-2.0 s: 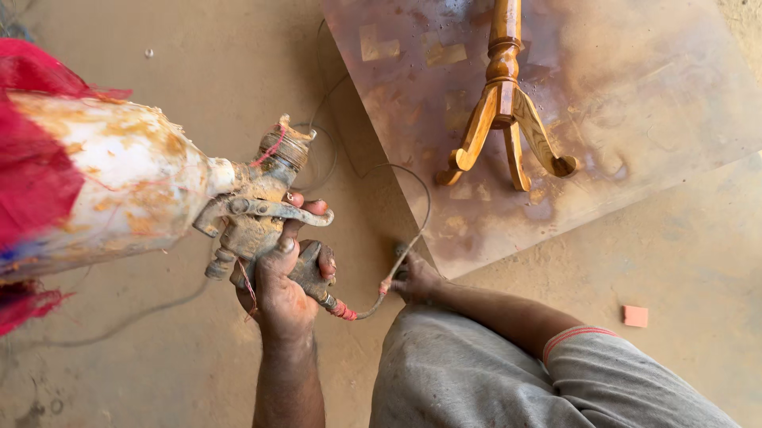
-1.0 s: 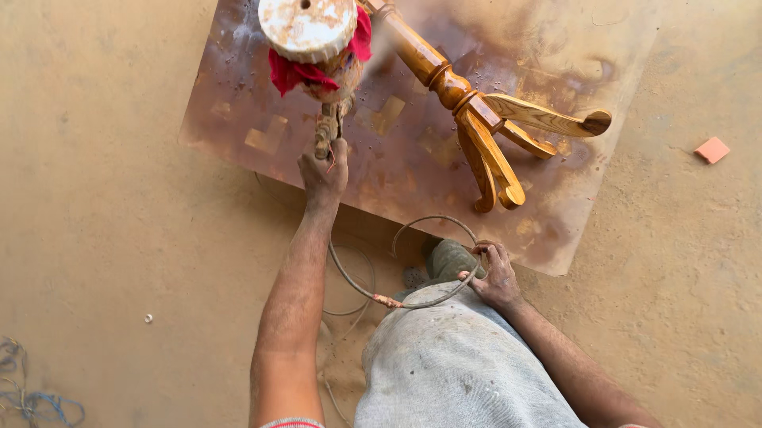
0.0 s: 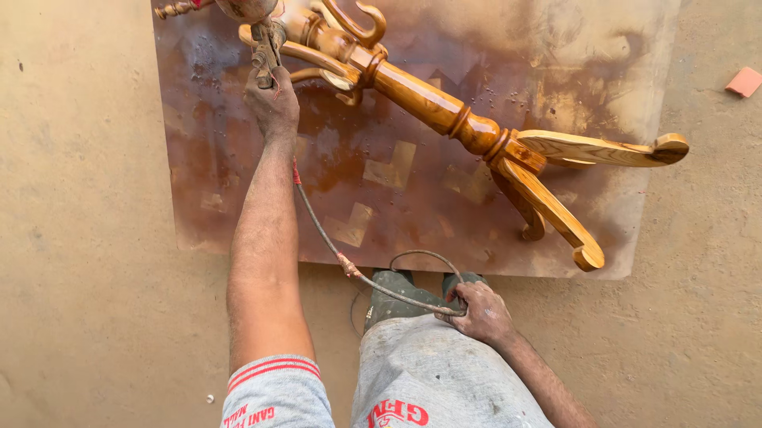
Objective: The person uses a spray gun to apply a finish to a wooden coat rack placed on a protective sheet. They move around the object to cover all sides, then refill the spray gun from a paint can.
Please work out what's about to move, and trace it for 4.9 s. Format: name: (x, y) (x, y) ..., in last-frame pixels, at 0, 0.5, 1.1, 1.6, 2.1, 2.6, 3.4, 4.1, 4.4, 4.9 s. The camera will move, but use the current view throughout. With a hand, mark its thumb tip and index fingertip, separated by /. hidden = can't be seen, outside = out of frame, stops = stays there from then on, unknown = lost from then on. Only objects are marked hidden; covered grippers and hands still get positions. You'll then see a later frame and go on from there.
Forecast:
spray gun with white cup and red cloth: (258, 21) (222, 13) (248, 12) (215, 53) (250, 116) (224, 96) (279, 75) (294, 91) (292, 75) (226, 84)
thin air hose: (411, 301) (363, 290) (348, 294) (351, 308) (384, 317) (376, 309) (366, 309) (364, 316) (362, 312) (373, 319)
left hand: (277, 63)/(277, 65) (239, 59)/(250, 69) (252, 66)/(252, 77) (241, 117)/(248, 117) (279, 164)/(287, 167) (250, 137)/(260, 145) (282, 118)/(287, 127) (294, 145)/(297, 151) (289, 125)/(287, 131) (254, 135)/(263, 142)
right hand: (436, 315)/(453, 301) (400, 299)/(421, 284) (387, 299)/(406, 282) (397, 298)/(411, 276) (417, 299)/(438, 272) (403, 305)/(426, 278) (397, 305)/(419, 280) (397, 308)/(420, 282) (391, 309)/(414, 285) (406, 311)/(428, 286)

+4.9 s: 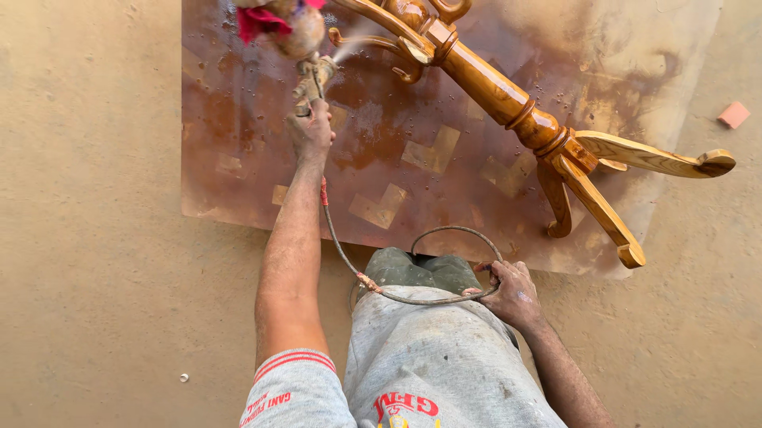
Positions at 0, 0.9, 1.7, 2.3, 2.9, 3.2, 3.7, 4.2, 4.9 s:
spray gun with white cup and red cloth: (300, 38) outside outside outside outside outside outside outside outside
thin air hose: (423, 302) (342, 261) (326, 252) (326, 252) (319, 250) (324, 246) (326, 245) (326, 241) (322, 231)
left hand: (319, 99)/(325, 108) (239, 27)/(241, 35) outside (206, 10)/(213, 23) (190, 11)/(198, 24) outside outside/(205, 1) outside outside
right hand: (460, 296)/(480, 273) (379, 276)/(399, 258) (362, 266)/(385, 251) (363, 265)/(386, 251) (360, 261)/(382, 248) (365, 260)/(386, 249) (369, 260)/(387, 248) (369, 258)/(386, 246) (360, 252)/(379, 238)

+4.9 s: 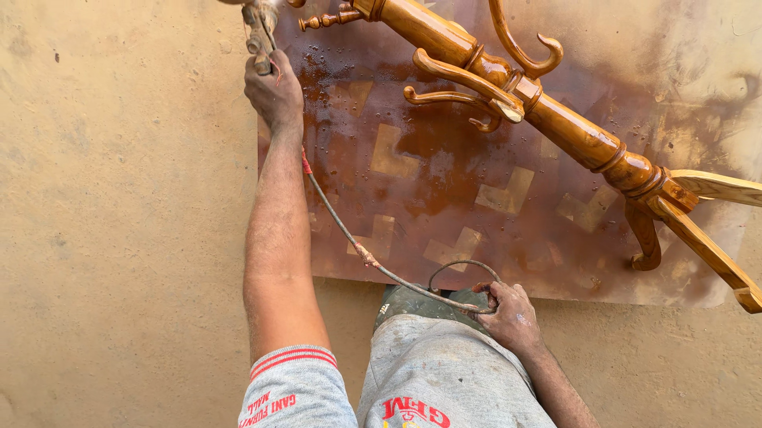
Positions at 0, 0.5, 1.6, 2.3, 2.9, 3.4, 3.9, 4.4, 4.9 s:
spray gun with white cup and red cloth: (257, 21) (214, 29) (159, 3) outside outside outside outside outside outside
thin air hose: (419, 290) (415, 281) (370, 266) (380, 271) (396, 280) (420, 269) (410, 266) (428, 267) (402, 294)
left hand: (272, 54)/(275, 63) (244, 62)/(244, 66) (171, 4)/(178, 15) outside outside outside outside outside (330, 31)/(327, 41)
right hand: (464, 312)/(479, 294) (464, 309)/(477, 293) (430, 303)/(431, 285) (441, 309)/(443, 291) (455, 310)/(457, 292) (468, 303)/(467, 286) (463, 297)/(463, 284) (470, 295)/(471, 283) (464, 312)/(465, 290)

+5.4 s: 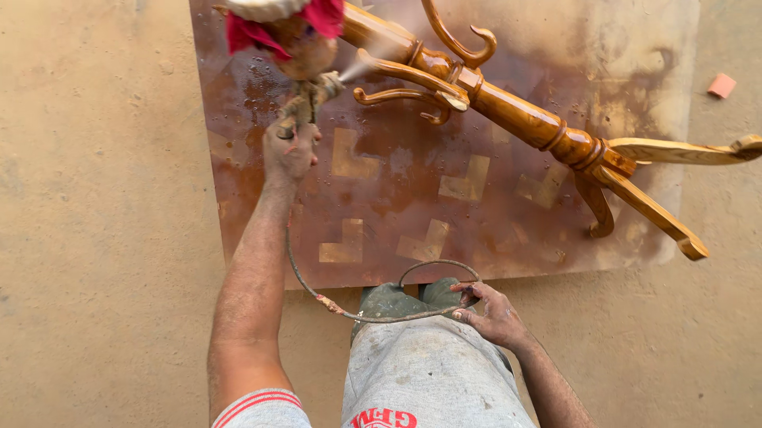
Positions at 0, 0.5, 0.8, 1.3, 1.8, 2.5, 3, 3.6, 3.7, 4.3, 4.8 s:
spray gun with white cup and red cloth: (304, 53) (392, 79) (431, 62) (381, 109) (288, 159) (134, 123) (120, 88) (45, 6) outside outside outside
thin air hose: (387, 320) (407, 337) (403, 339) (406, 353) (418, 371) (305, 346) (267, 336) (131, 304) (121, 294) (101, 232) (6, 152)
left hand: (305, 112)/(314, 126) (367, 147)/(362, 147) (395, 125)/(385, 123) (365, 176)/(364, 178) (309, 214)/(306, 215) (173, 180)/(179, 185) (147, 146)/(155, 153) (54, 66)/(63, 68) (56, 52)/(64, 58) (48, 14)/(56, 27) outside
right hand: (455, 317)/(455, 291) (466, 347)/(469, 320) (462, 354)/(464, 327) (464, 348)/(466, 319) (469, 353)/(467, 325) (359, 349)/(367, 325) (317, 345)/(325, 325) (167, 338)/(188, 320) (155, 328)/(177, 311) (152, 252)/(176, 237) (55, 178)/(91, 166)

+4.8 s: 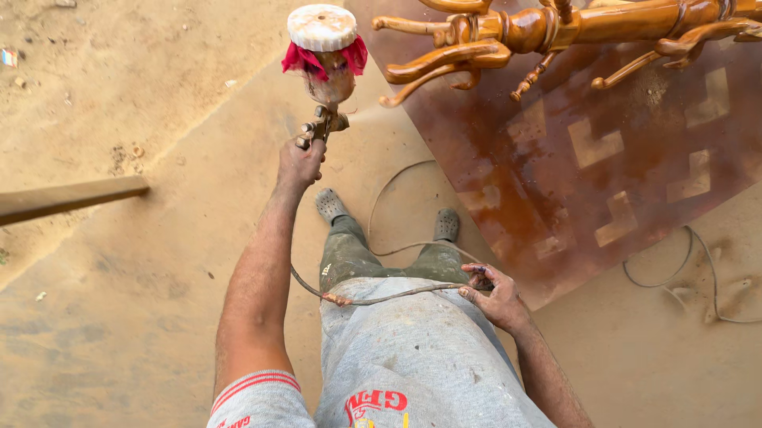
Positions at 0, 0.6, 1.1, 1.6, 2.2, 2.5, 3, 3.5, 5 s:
spray gun with white cup and red cloth: (329, 81) (399, 2) outside outside outside outside outside (359, 122) outside
thin air hose: (399, 294) (356, 250) (312, 200) (291, 199) (284, 195) (272, 167) (221, 120) (226, 164) (235, 117)
left hand: (318, 142)/(320, 152) (356, 60)/(351, 59) (392, 23)/(391, 20) (389, 17)/(390, 13) (329, 16)/(321, 24) outside outside (304, 98)/(318, 75) outside
right hand: (459, 292)/(465, 268) (415, 269)/(428, 248) (363, 231)/(384, 215) (332, 245)/(357, 233) (333, 236)/(355, 224) (316, 214)/(341, 204) (253, 174)/(285, 176) (263, 210)/(290, 204) (252, 171)/(282, 179)

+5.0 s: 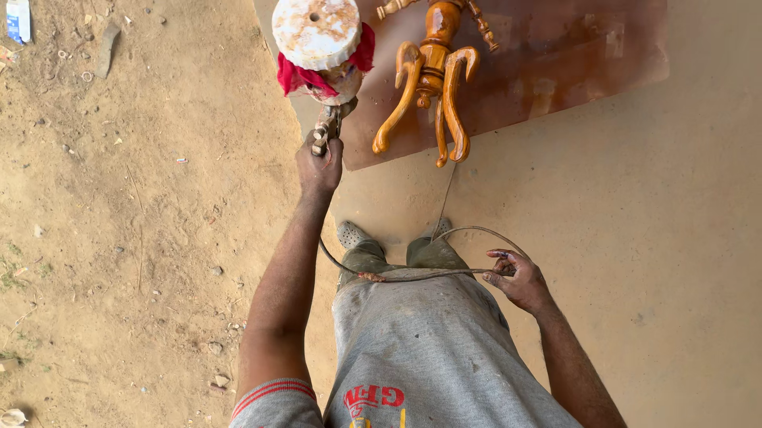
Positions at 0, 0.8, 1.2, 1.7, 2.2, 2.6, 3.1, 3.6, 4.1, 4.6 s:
spray gun with white cup and red cloth: (330, 78) (369, 12) (449, 17) (708, 179) outside outside outside outside outside outside
thin air hose: (429, 276) (444, 247) (475, 244) (609, 302) outside outside outside outside outside outside
left hand: (333, 138)/(329, 138) (370, 80)/(371, 86) (431, 94)/(430, 93) (645, 202)/(637, 198) outside outside outside outside outside outside
right hand: (483, 278)/(491, 258) (502, 251)/(509, 233) (529, 263)/(543, 249) (667, 337)/(681, 340) unknown

